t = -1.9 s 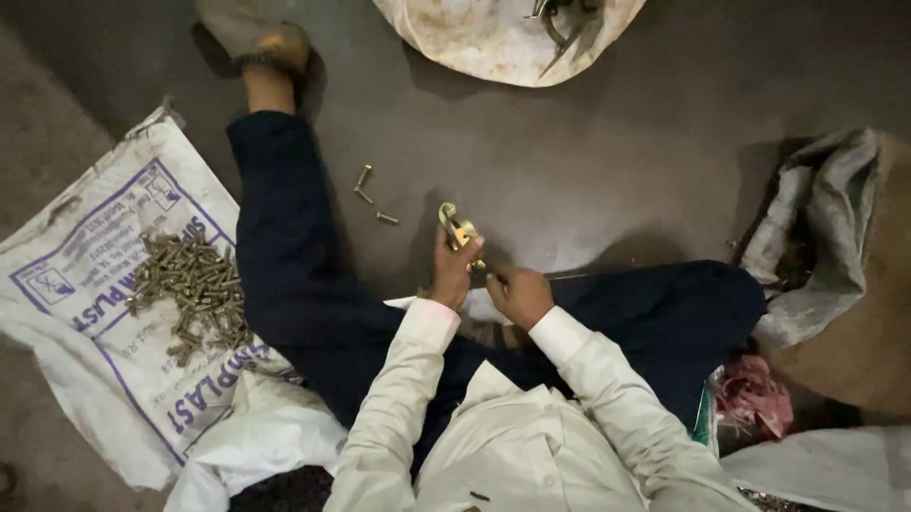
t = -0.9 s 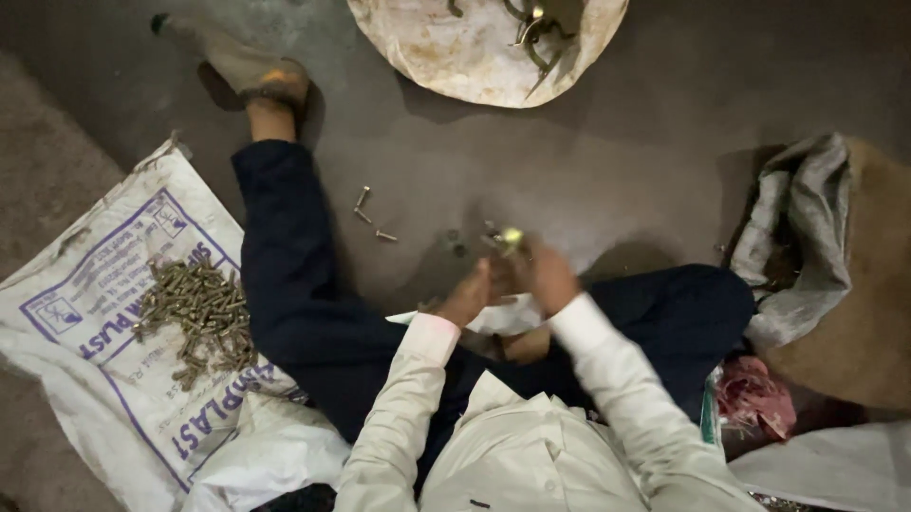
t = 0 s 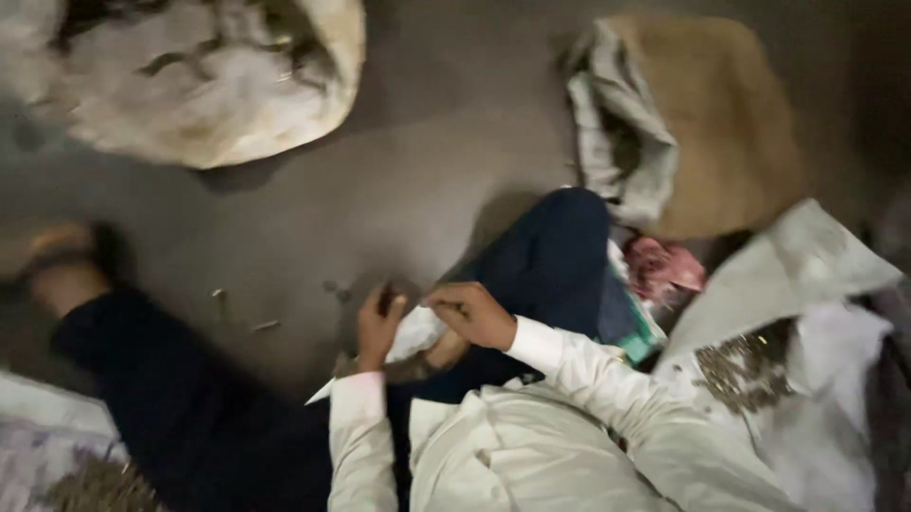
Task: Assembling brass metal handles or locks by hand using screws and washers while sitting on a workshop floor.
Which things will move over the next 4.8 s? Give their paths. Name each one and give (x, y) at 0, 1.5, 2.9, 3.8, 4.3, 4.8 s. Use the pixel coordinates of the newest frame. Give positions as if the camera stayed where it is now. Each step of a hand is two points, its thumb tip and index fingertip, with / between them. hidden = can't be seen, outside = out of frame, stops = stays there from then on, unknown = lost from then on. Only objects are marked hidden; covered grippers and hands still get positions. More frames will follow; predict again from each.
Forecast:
left hand: (402, 299)/(391, 283) (407, 301)/(397, 284) (386, 291)/(373, 287) (409, 304)/(399, 286) (379, 306)/(373, 292) (347, 283)/(346, 276)
right hand: (437, 311)/(423, 301) (664, 346)/(683, 341) (723, 331)/(728, 337) (696, 257)/(706, 257) (730, 321)/(740, 319) (708, 279)/(718, 278)

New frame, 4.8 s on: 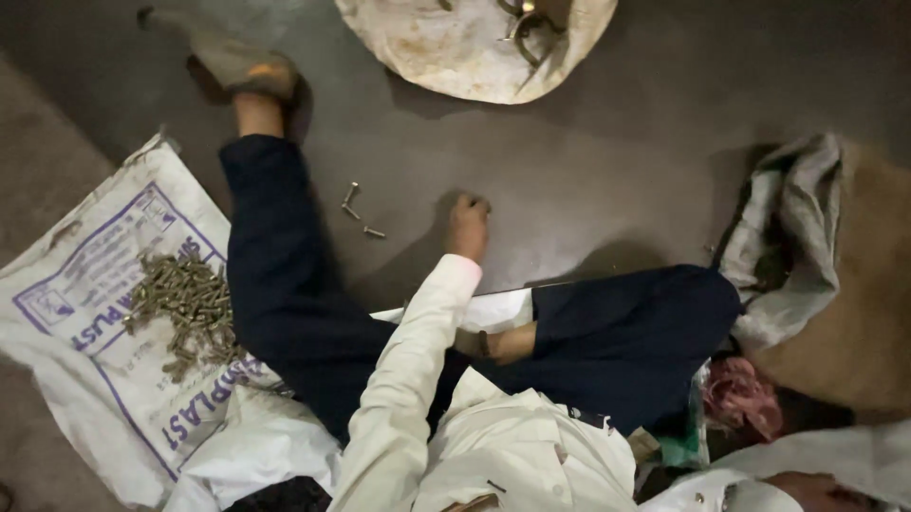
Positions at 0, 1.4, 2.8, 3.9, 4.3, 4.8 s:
three brass bolts: (357, 212) (357, 212) (369, 217) (256, 489) hidden hidden
left hand: (484, 214)/(486, 208) (255, 404)/(242, 390) (382, 210)/(375, 214) (207, 498)/(213, 485) (218, 325)/(204, 312) (238, 277)/(243, 274)
right hand: (847, 405)/(859, 410) (508, 300)/(512, 289) (509, 294)/(510, 283) (502, 290)/(504, 275) (502, 283)/(507, 272) (503, 291)/(506, 280)

